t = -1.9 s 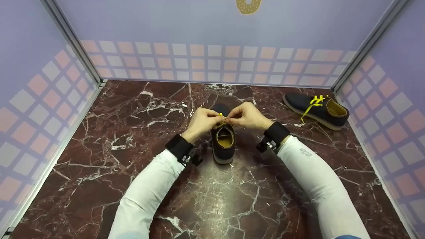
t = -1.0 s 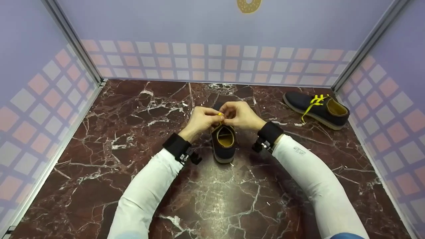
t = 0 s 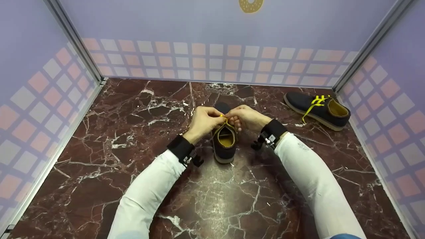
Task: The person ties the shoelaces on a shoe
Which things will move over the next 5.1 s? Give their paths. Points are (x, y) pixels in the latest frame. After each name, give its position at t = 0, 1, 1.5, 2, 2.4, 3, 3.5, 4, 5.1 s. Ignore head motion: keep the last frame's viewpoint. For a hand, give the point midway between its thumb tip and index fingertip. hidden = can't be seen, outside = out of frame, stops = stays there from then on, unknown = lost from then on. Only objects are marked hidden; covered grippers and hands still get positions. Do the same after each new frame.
navy shoe with yellow laces: (224, 134) (224, 134) (223, 133) (224, 133) (224, 133) (224, 133) (222, 132) (215, 125) (203, 114)
left hand: (222, 116) (221, 117) (217, 117) (211, 126) (211, 118) (214, 120) (212, 120) (208, 114) (197, 103)
right hand: (224, 117) (226, 115) (227, 111) (235, 118) (232, 117) (232, 119) (228, 121) (222, 115) (209, 103)

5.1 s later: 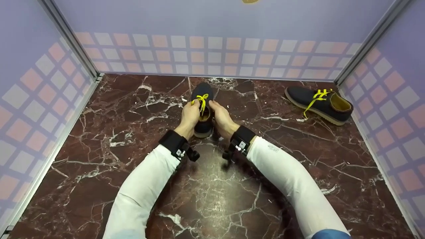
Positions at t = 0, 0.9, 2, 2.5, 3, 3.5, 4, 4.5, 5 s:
navy shoe with yellow laces: (320, 104) (320, 104) (320, 104) (320, 104) (320, 104) (319, 105) (319, 105) (317, 105) (307, 107)
left hand: (196, 99) (204, 92) (231, 115) stops
right hand: (208, 99) (212, 96) (246, 90) (274, 87) (304, 89) (326, 97) (328, 99) (324, 102) (312, 101)

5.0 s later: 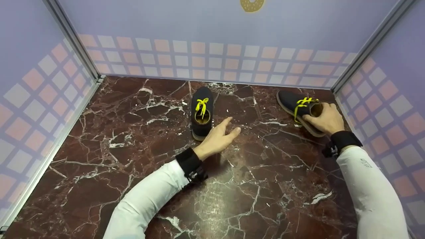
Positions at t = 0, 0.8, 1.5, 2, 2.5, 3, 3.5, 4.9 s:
navy shoe with yellow laces: (305, 112) (291, 111) (270, 114) (256, 119) (246, 125) (242, 130) (243, 129) (240, 137)
left hand: (233, 120) (234, 120) (238, 119) (238, 120) (235, 118) (230, 120) (230, 123) (233, 104)
right hand: (310, 107) (295, 105) (271, 112) (258, 117) (246, 127) (249, 119) (250, 120) (256, 101)

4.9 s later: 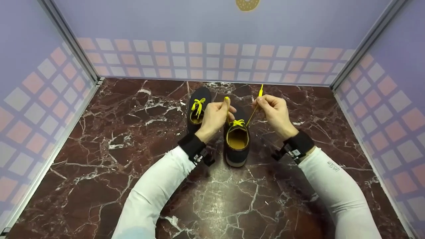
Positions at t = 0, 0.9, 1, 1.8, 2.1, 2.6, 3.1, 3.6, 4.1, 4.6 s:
left hand: (230, 103) (241, 108) (242, 109) (244, 111) (243, 108) (242, 103) stops
right hand: (253, 100) (245, 98) (245, 98) (241, 97) (246, 101) (250, 106) (245, 113) (242, 114) (238, 108) (240, 106)

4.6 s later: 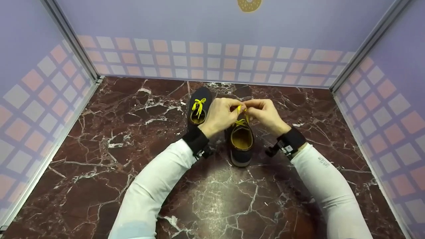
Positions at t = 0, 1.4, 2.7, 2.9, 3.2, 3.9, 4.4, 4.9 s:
left hand: (243, 104) (233, 110) (210, 128) (211, 127) (220, 123) (227, 130) (231, 130) (234, 122)
right hand: (241, 106) (254, 98) (266, 122) (265, 121) (258, 120) (247, 127) stops

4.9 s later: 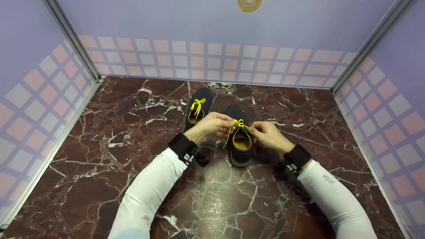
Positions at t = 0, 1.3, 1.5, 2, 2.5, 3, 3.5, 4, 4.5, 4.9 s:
left hand: (234, 122) (236, 115) (236, 115) (235, 115) (236, 115) (236, 115) (236, 117) (236, 117) (236, 116) (234, 112)
right hand: (247, 130) (248, 133) (250, 133) (252, 124) (250, 110) (236, 102) (225, 109) (230, 110) (238, 115) (237, 115)

